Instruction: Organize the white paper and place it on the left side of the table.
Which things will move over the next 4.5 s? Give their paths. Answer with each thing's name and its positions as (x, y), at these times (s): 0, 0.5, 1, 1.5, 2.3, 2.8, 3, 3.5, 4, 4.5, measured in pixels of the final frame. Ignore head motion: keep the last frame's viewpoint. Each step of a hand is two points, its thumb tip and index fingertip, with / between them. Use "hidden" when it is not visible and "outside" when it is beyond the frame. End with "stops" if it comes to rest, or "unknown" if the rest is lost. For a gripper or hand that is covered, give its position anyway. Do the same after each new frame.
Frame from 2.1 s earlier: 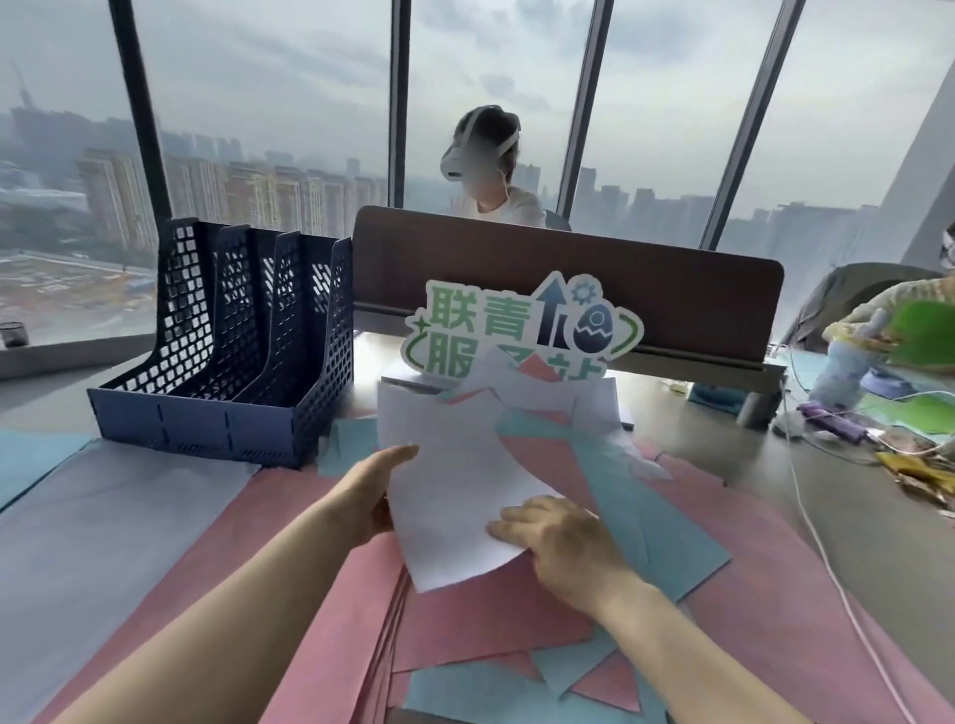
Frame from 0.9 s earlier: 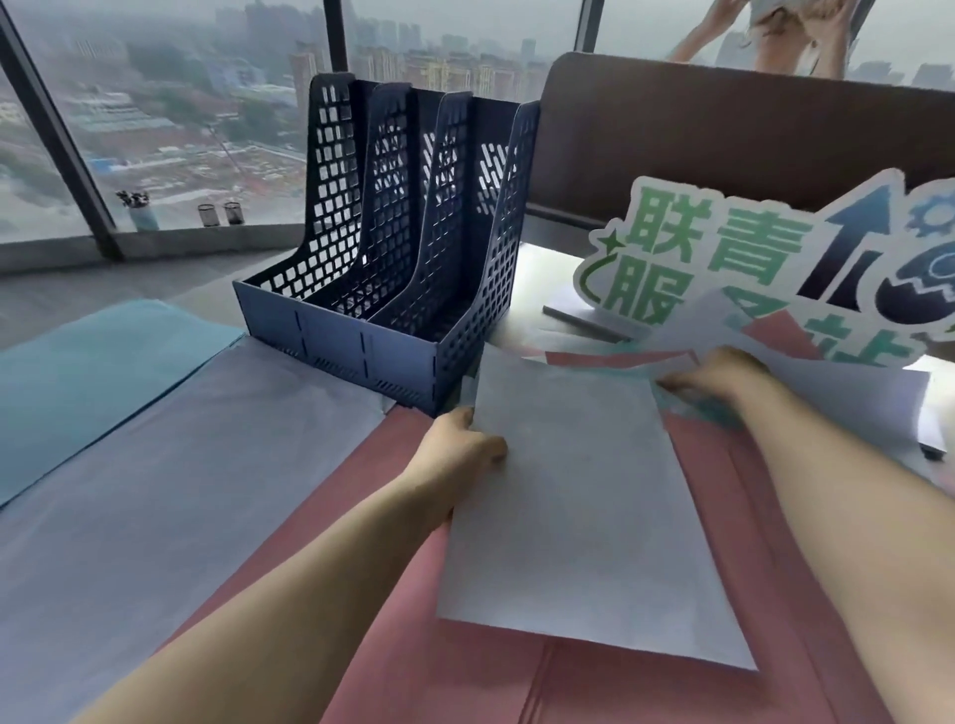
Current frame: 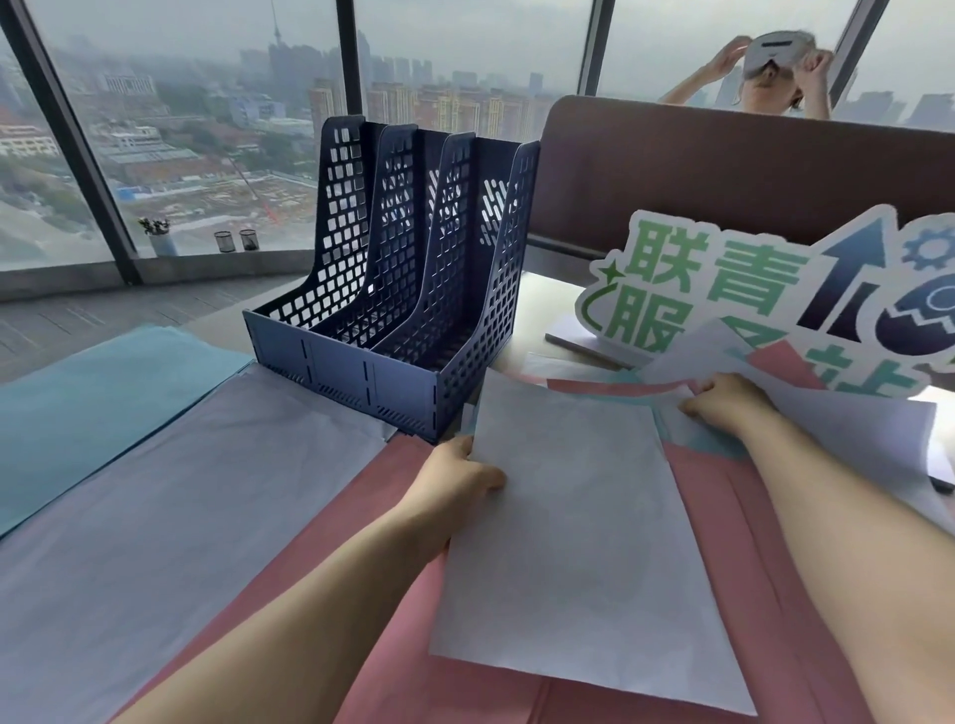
stack of white paper: (579, 537) (570, 521) (558, 490) (619, 498) (598, 547) (584, 558) (588, 554) (589, 541) (580, 490) (620, 503)
left hand: (501, 488)/(511, 461) (498, 487)/(511, 467) (485, 469)/(502, 453) (495, 445)/(525, 440) (545, 497)/(541, 486) (545, 496)/(541, 485) (546, 496)/(540, 481) (543, 494)/(536, 481) (517, 472)/(515, 454) (472, 487)/(486, 474)
right hand: (679, 405)/(694, 405) (758, 286)/(762, 291) outside (820, 332)/(800, 337) (849, 437)/(832, 442) (874, 421)/(880, 428) (922, 444)/(929, 451) outside outside (856, 359)/(832, 364)

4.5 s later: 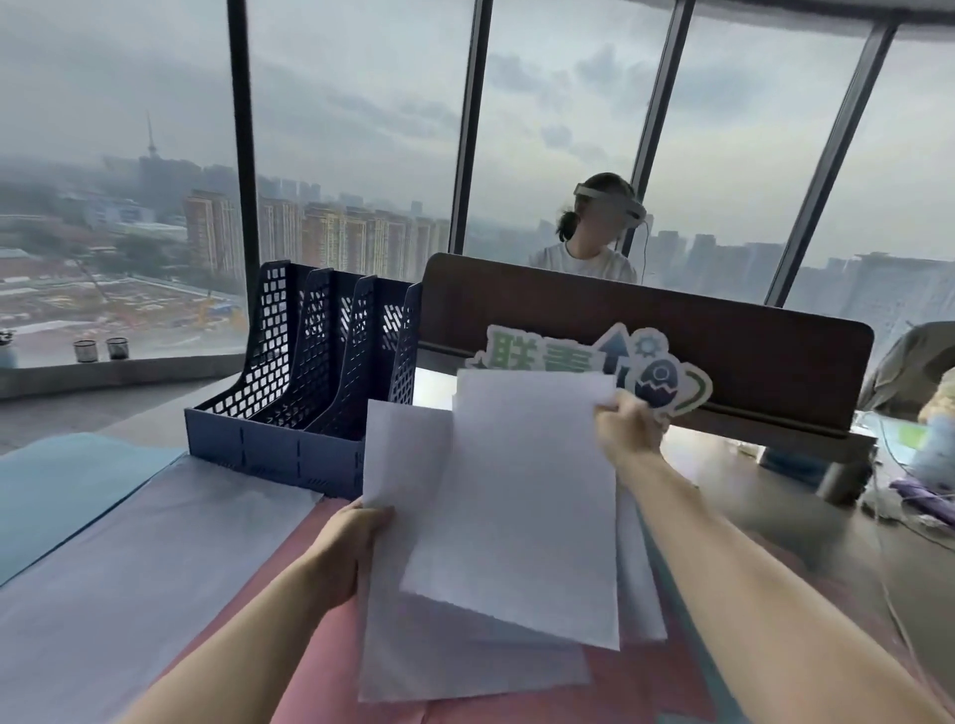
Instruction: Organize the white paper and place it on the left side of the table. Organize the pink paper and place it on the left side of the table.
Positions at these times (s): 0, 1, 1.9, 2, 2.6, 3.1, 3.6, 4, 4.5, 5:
stack of white paper: (500, 530) (517, 436) (145, 587) (139, 596) (216, 525) stops
stack of pink paper: (627, 687) (627, 687) (627, 687) (627, 687) (627, 687) (543, 603) (574, 594) (574, 554) (610, 587) (594, 584)
left hand: (392, 520)/(401, 512) (484, 483)/(465, 456) (27, 559)/(32, 565) (16, 570)/(15, 577) (246, 538)/(260, 523) (510, 612)/(515, 564) (521, 590)/(524, 557) (521, 541)/(490, 503) (543, 546)/(544, 550) (541, 539)/(540, 536)
right hand: (604, 407)/(595, 411) (564, 462)/(593, 447) (206, 581)/(201, 587) (191, 592)/(184, 593) (346, 539)/(358, 554) (548, 565)/(584, 587) (621, 580)/(646, 579) (623, 524)/(623, 534) (705, 535)/(693, 545) (736, 592)/(749, 570)

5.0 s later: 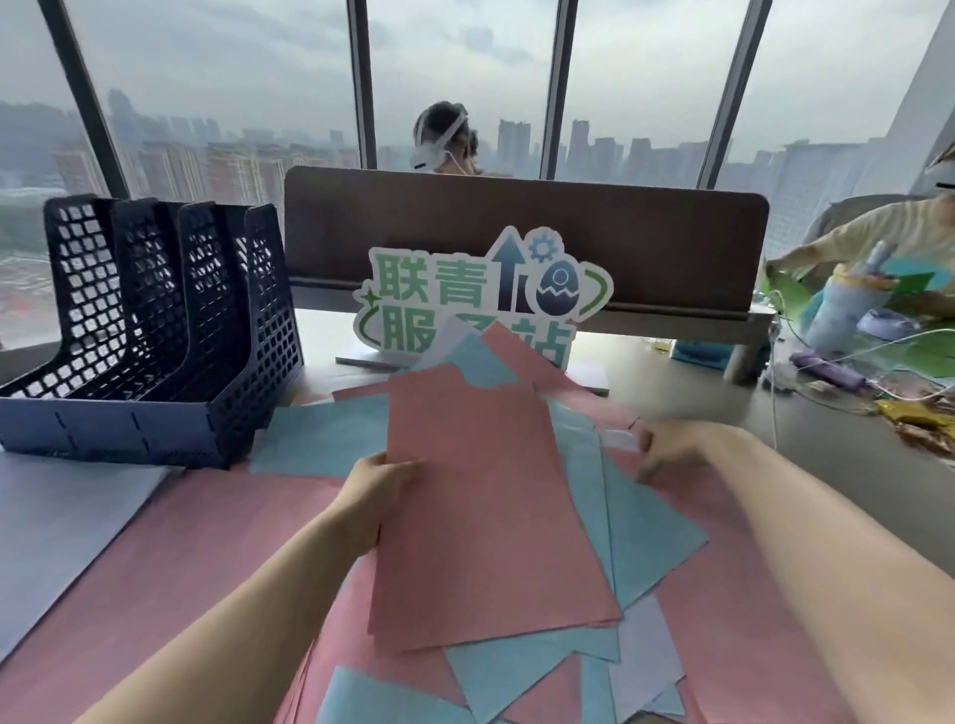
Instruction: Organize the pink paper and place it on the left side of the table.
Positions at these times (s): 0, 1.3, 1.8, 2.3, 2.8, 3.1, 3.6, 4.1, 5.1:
stack of pink paper: (485, 508) (455, 486) (477, 516) (481, 508) (510, 475) (509, 479) (490, 472) (443, 495) (418, 524)
left hand: (431, 472)/(432, 469) (403, 444)/(416, 427) (423, 418)/(447, 422) (419, 476)/(432, 441) (438, 455)/(444, 432) (438, 456)/(441, 437) (427, 449)/(429, 429) (379, 472)/(389, 435) (347, 465)/(356, 449)
right hand: (637, 485)/(649, 463) (665, 209)/(649, 237) (497, 369)/(476, 363) (604, 425)/(616, 415) (606, 413)/(644, 415) (605, 420)/(624, 413) (682, 333)/(680, 338) (711, 181)/(699, 199) (600, 395)/(605, 405)

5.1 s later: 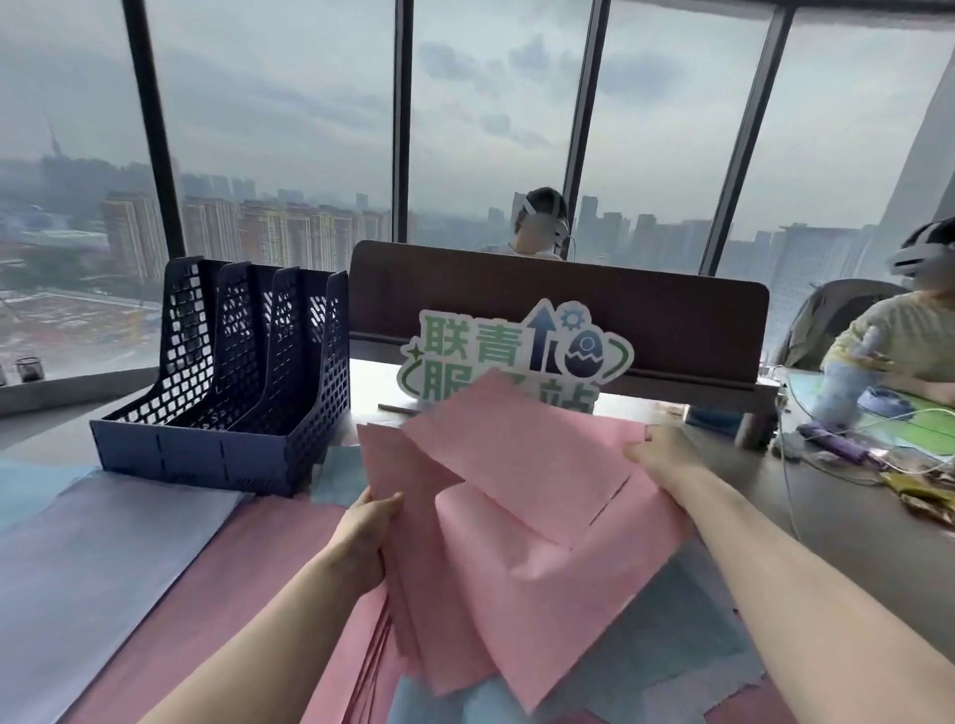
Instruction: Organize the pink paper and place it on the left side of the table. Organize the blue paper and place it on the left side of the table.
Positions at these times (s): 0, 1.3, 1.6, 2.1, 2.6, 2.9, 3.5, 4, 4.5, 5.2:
stack of pink paper: (485, 545) (449, 513) (492, 530) (475, 450) (497, 409) (477, 411) (213, 705) (260, 666) stops
stack of blue paper: (634, 649) (634, 649) (634, 649) (634, 649) (634, 649) (634, 649) (634, 649) (634, 649) (549, 596) (538, 513)
left hand: (405, 498)/(414, 484) (401, 459)/(406, 462) (444, 454)/(450, 455) (409, 390)/(411, 387) (445, 421)/(429, 407) (416, 426)/(424, 408) (175, 626)/(186, 617) (296, 568)/(288, 539) (421, 544)/(434, 519) (442, 516)/(452, 516)
right hand: (626, 450)/(631, 459) (578, 446)/(561, 449) (535, 420)/(512, 408) (536, 419)/(530, 423) (540, 430)/(555, 411) (537, 422)/(534, 401) (356, 611)/(355, 624) (453, 633)/(473, 579) (558, 565)/(544, 546) (547, 549)/(520, 497)

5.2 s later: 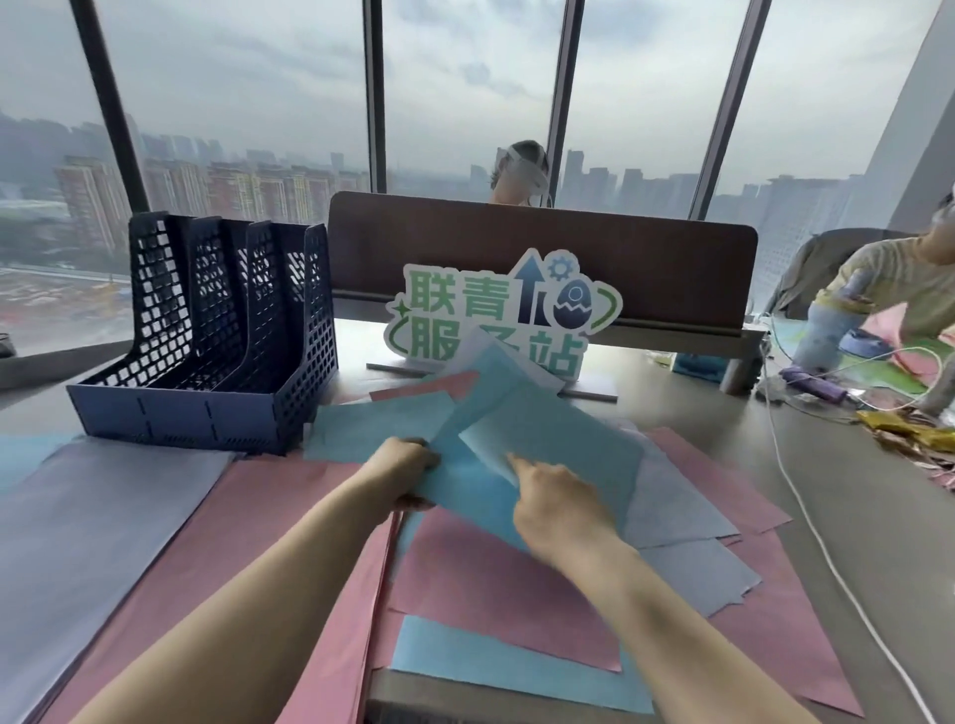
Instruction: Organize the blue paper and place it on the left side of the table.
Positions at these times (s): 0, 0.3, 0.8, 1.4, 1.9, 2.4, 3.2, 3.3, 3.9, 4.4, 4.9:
stack of blue paper: (530, 455) (454, 464) (357, 449) (351, 461) (346, 457) (339, 455) (354, 444) (350, 451) (329, 476) (336, 475) (338, 470)
pink paper sheet: (500, 582) (500, 582) (519, 523) (548, 522) stops
left hand: (435, 465)/(445, 464) (419, 479)/(416, 479) (301, 470)/(313, 455) (300, 494)/(306, 481) (301, 491)/(303, 480) (300, 489)/(302, 480) (276, 468)/(292, 464) (269, 450)/(299, 467) (296, 505)/(302, 490) stops
right hand: (539, 490)/(511, 443) (451, 532)/(416, 492) (481, 481)/(503, 449) (442, 445)/(475, 430) (447, 450)/(473, 435) (484, 398)/(483, 397) (484, 392)/(481, 401) (458, 422)/(457, 430) (482, 476)/(497, 456) (492, 478)/(497, 467) (487, 484)/(490, 473)

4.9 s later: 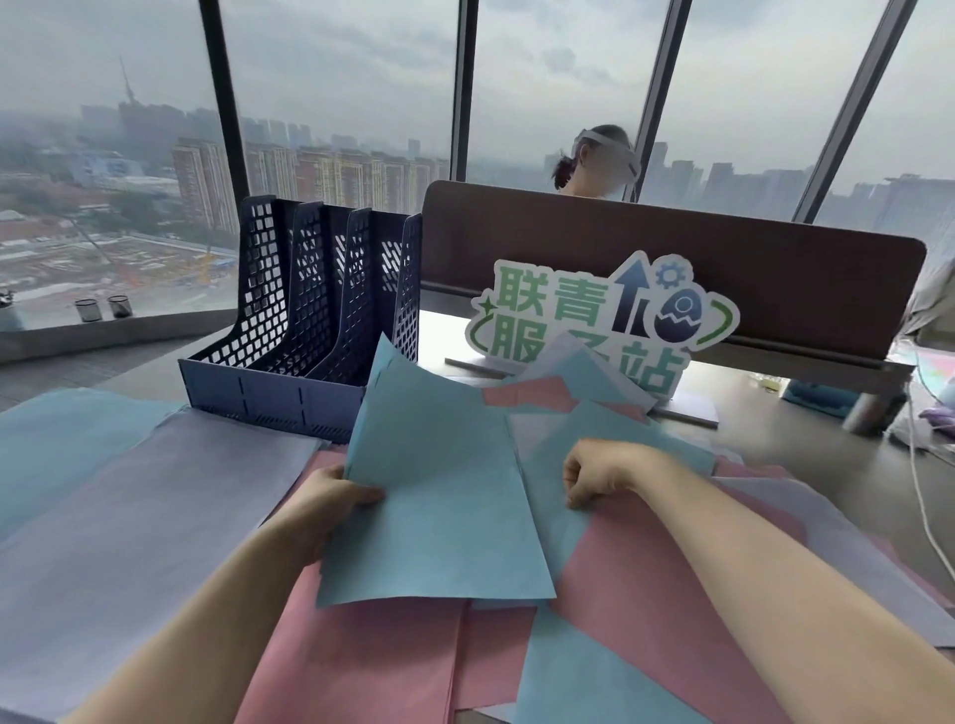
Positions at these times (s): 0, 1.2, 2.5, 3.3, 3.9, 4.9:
stack of blue paper: (436, 485) (424, 481) (424, 481) (438, 455) (458, 388) (454, 387)
left hand: (381, 505)/(382, 489) (372, 498)/(380, 478) (366, 494)/(373, 479) (345, 455)/(364, 453) (398, 445)/(414, 401) (390, 414)/(376, 401)
right hand: (572, 507)/(578, 496) (557, 466)/(525, 451) (630, 301)/(630, 301) (526, 444)/(514, 430) (532, 392)/(533, 372) (536, 397)/(544, 376)

